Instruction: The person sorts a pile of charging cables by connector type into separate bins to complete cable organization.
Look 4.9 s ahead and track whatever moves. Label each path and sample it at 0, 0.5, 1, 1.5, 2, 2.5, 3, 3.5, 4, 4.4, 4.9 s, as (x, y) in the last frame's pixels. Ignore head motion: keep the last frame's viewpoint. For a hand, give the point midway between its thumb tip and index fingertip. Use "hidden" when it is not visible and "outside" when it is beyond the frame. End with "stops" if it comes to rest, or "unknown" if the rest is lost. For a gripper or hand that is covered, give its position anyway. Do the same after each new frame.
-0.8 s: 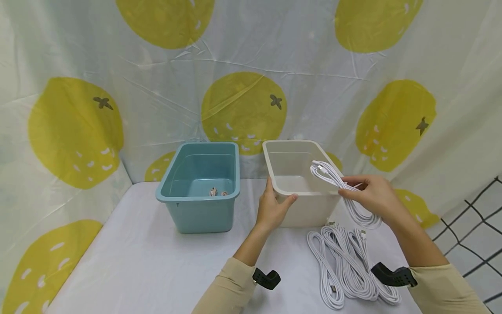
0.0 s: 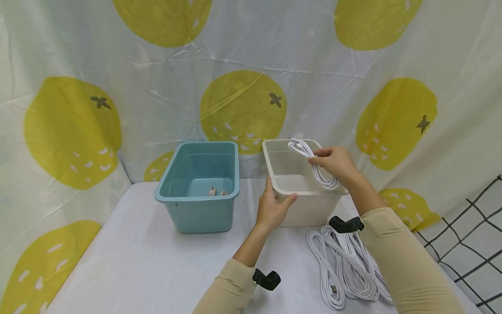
coiled white charging cable: (314, 162) (286, 187) stops
coiled white charging cable: (350, 265) (350, 265) (350, 265) (350, 265) (350, 265) (350, 265) (350, 265) (350, 265) (350, 264) (350, 260) (354, 248)
right hand: (317, 157) (309, 154) (309, 156) (319, 163) (329, 173) (340, 191) (346, 215) (347, 244) (352, 260) (353, 257) (357, 244)

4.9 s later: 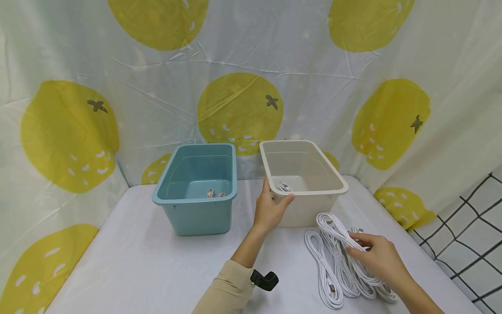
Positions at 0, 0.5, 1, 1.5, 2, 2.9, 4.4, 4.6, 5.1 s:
coiled white charging cable: (351, 247) (357, 236) (357, 218) (348, 189) (328, 168) (288, 187) stops
right hand: (354, 243) (361, 232) (360, 217) (351, 187) (332, 166) (317, 157) (331, 172) (337, 177) (346, 196)

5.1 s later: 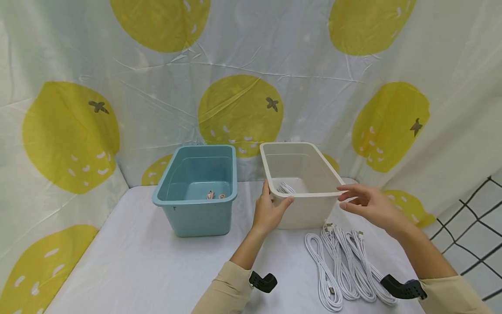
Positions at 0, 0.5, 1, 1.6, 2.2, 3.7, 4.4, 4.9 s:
coiled white charging cable: (354, 266) (354, 266) (354, 266) (354, 266) (354, 266) (365, 254) (372, 241) (373, 219)
right hand: (345, 198) (351, 220) (353, 236) (357, 250) (352, 256) (361, 243) (369, 234) (371, 212)

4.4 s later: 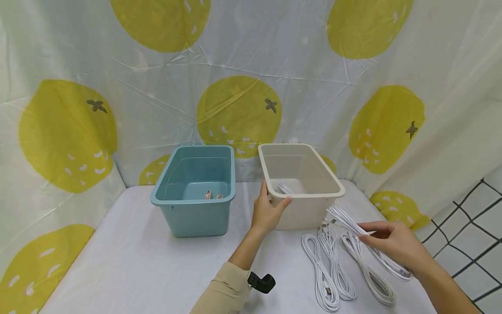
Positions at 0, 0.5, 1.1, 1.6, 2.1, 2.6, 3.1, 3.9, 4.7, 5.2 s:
coiled white charging cable: (369, 242) (370, 220) (346, 179) (328, 164) (314, 159) (281, 188) stops
right hand: (365, 235) (367, 212) (344, 173) (327, 159) (315, 154) (312, 156) (316, 161) (328, 176) (348, 209) (358, 236)

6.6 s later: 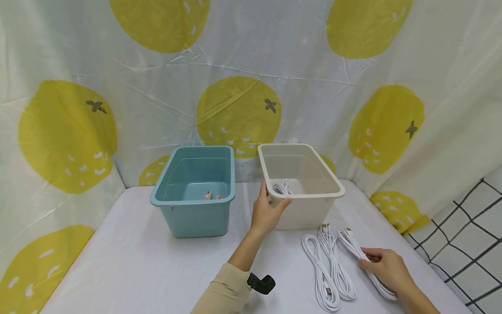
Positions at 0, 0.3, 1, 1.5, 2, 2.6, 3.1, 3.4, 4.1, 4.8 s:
coiled white charging cable: (366, 263) (368, 257) (375, 245) (391, 228) (377, 201) (343, 175) (320, 163) (312, 160) (291, 188) (291, 188)
right hand: (366, 257) (367, 251) (373, 239) (389, 222) (374, 197) (340, 170) (319, 159) (317, 154) (315, 159) (324, 169)

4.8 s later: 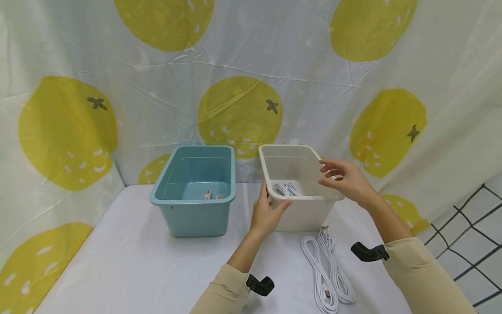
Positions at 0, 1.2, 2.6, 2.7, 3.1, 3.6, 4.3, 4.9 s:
coiled white charging cable: (335, 266) (335, 266) (334, 266) (335, 266) (341, 264) (349, 262) (360, 244) (361, 222)
right hand: (325, 171) (340, 221) (336, 255) (337, 255) (340, 254) (345, 254) (356, 240) (358, 217)

